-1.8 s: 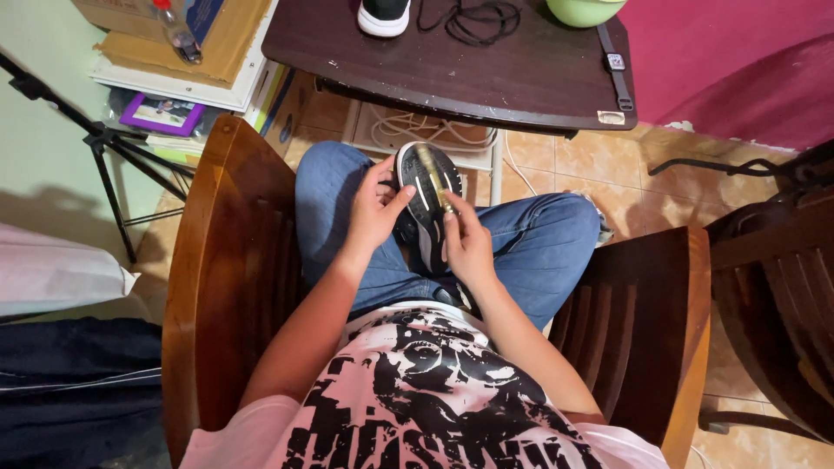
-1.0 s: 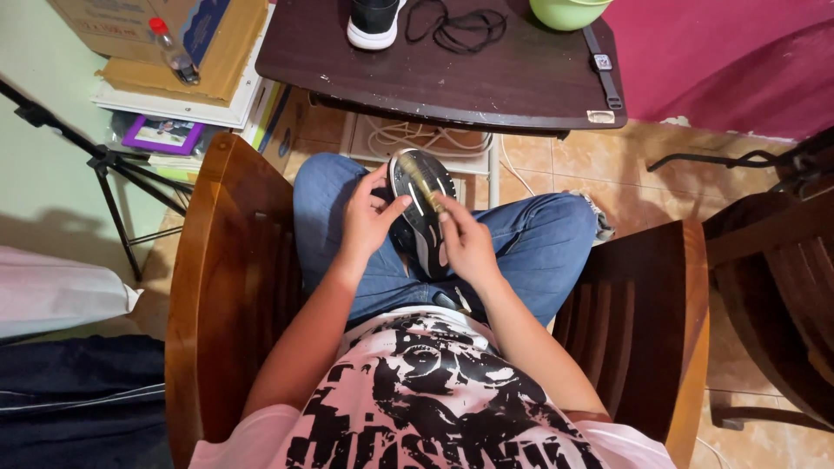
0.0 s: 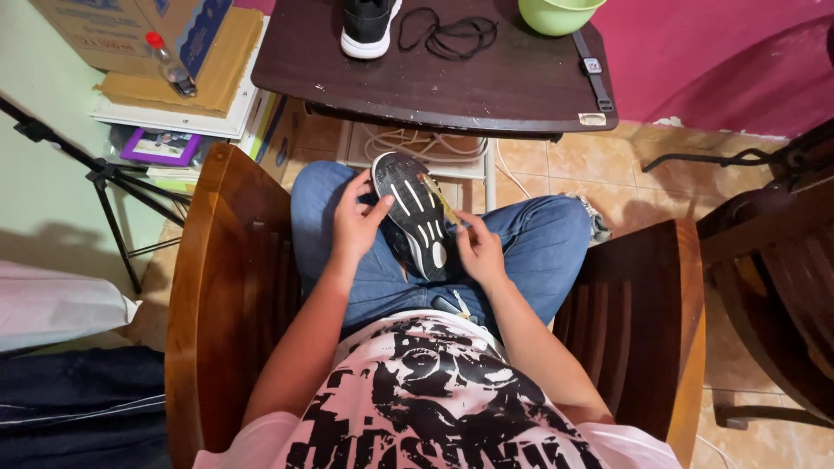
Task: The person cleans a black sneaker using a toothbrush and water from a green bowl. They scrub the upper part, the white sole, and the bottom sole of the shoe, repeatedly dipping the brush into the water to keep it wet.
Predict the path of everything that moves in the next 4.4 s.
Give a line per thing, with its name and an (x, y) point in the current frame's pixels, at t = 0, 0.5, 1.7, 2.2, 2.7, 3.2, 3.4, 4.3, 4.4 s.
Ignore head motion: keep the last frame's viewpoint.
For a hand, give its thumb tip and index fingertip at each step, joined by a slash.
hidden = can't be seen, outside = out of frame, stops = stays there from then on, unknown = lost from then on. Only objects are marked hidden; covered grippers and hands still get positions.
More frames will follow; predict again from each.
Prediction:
yellow toothbrush: (442, 201) (436, 199) (444, 196) (419, 198) (422, 201) (447, 188) (437, 179) (434, 181) (441, 172)
left hand: (391, 198)/(367, 171) (393, 203)/(370, 175) (389, 202)/(366, 174) (401, 212)/(372, 172) (405, 212)/(377, 167) (410, 211)/(384, 165) (410, 212)/(386, 164) stops
right hand: (461, 229)/(455, 213) (454, 223)/(445, 206) (453, 226)/(449, 207) (441, 223)/(431, 207) (442, 232)/(432, 212) (462, 215)/(457, 204) (458, 208)/(446, 191) (473, 176)/(459, 175) (481, 170)/(467, 166)

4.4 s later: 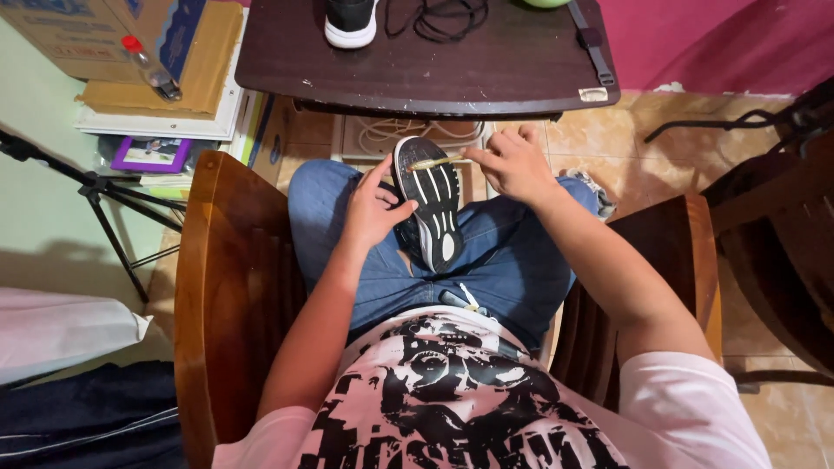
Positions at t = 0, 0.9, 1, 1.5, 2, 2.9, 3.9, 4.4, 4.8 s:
yellow toothbrush: (440, 162) (448, 173) (451, 170) (450, 180) (447, 191) (424, 180) (434, 189) (432, 180) (439, 182)
left hand: (415, 207)/(389, 157) (404, 206)/(376, 158) (405, 206)/(376, 158) (401, 208)/(371, 161) (398, 207)/(367, 163) (412, 208)/(381, 161) (411, 207)/(380, 159) (410, 209)/(381, 161) (401, 208)/(370, 162)
right hand: (482, 157)/(467, 154) (481, 185)/(469, 174) (483, 186)/(472, 173) (464, 209)/(461, 190) (459, 218)/(457, 199) (440, 206)/(432, 189) (469, 191)/(457, 183) (469, 183)/(455, 175) (474, 185)/(462, 180)

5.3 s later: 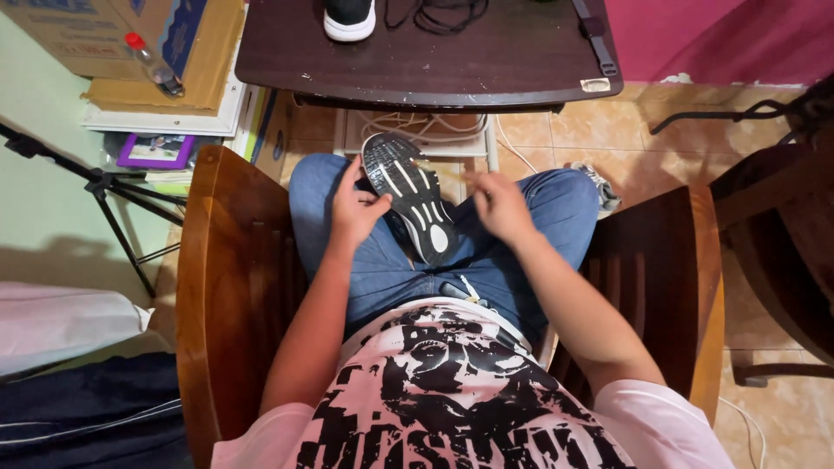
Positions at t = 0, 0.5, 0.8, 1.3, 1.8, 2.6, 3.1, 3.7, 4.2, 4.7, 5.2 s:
black sneaker with white sole: (409, 198) (407, 199) (404, 202) (411, 201) (413, 201) (411, 202) (415, 200) (422, 194) (419, 190) (432, 193) (432, 193)
yellow toothbrush: (443, 169) (453, 173) (444, 164) (431, 175) (424, 175) (459, 177) (437, 181) (461, 181) (454, 200) (466, 170) (453, 172)
left hand: (389, 200)/(356, 156) (385, 202)/(352, 158) (381, 203)/(351, 158) (388, 206)/(360, 157) (390, 203)/(361, 156) (389, 201)/(360, 158) (398, 206)/(367, 156) (442, 239)/(384, 181) (435, 229)/(381, 182) (435, 237)/(399, 195) (440, 235)/(400, 179)
right hand: (471, 188)/(463, 188) (485, 193)/(474, 179) (481, 183)/(472, 172) (465, 185)/(452, 174) (462, 186)/(448, 174) (490, 190)/(480, 182) (468, 191)/(455, 178) (449, 214)/(449, 202) (451, 214)/(449, 206) (490, 189)/(489, 179) (483, 181)/(485, 176)

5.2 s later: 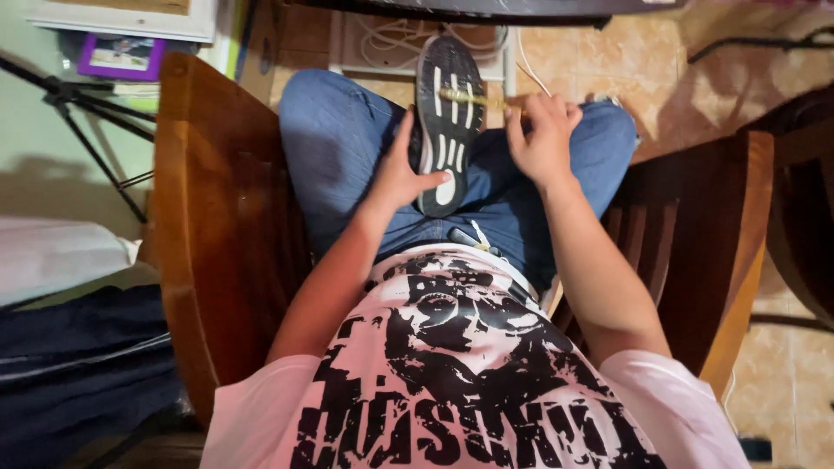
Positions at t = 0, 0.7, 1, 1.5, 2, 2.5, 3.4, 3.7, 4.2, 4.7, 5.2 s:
black sneaker with white sole: (448, 124) (453, 129) (452, 129) (459, 133) (455, 128) (450, 81) (450, 51) (458, 52) (448, 52) (418, 37) (395, 33)
yellow toothbrush: (474, 99) (469, 116) (467, 105) (477, 100) (488, 102) (485, 71) (471, 61) (469, 61) (494, 35) (532, 29) (556, 23)
left hand: (454, 175)/(412, 104) (454, 182)/(415, 115) (454, 187)/(416, 117) (456, 191)/(418, 121) (451, 176)/(415, 124) (446, 145)/(407, 75) (445, 142)/(389, 71) (456, 146)/(397, 73) (446, 143)/(386, 65) (421, 131)/(363, 45) (405, 125)/(349, 45)
right hand: (510, 113)/(512, 106) (502, 122)/(501, 116) (498, 117)/(498, 111) (497, 105)/(503, 111) (510, 116)/(511, 107) (515, 92)/(513, 80) (515, 81)/(512, 65) (513, 80)/(513, 61) (542, 61)/(542, 40) (571, 53)/(574, 34) (595, 49)/(597, 27)

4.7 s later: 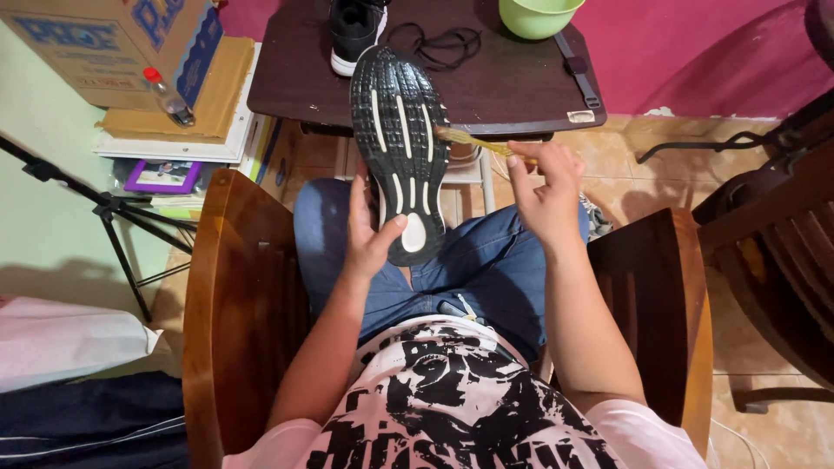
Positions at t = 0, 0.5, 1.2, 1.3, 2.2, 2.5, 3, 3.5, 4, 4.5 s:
yellow toothbrush: (480, 143) (496, 139) (468, 154) (478, 152) (469, 157) (455, 162) (471, 160) (463, 174) (460, 166) (469, 158)
right hand: (509, 157)/(508, 145) (526, 154)/(523, 140) (499, 165)/(498, 151) (508, 164)/(507, 151) (494, 171)/(494, 159) (485, 174)/(480, 165) (496, 175)/(495, 165) (488, 189)/(488, 176) (486, 181)/(484, 170) (501, 166)/(498, 161)

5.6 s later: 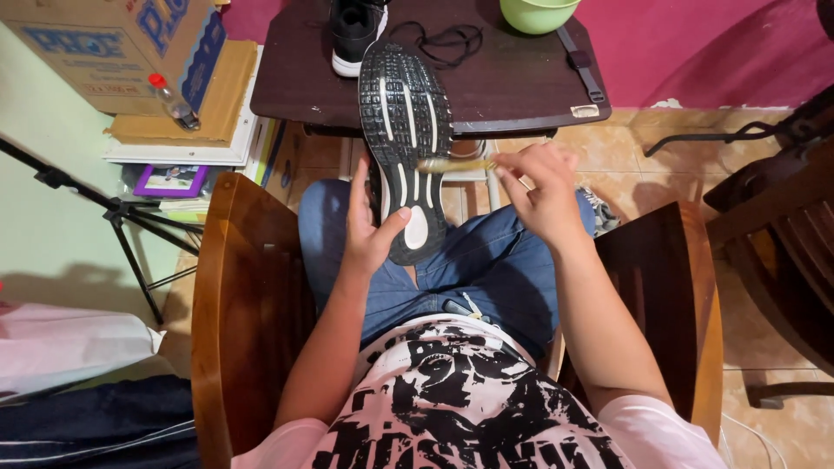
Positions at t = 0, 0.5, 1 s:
right hand: (497, 169)/(492, 159) (498, 167)/(496, 157) (484, 175)/(482, 173)

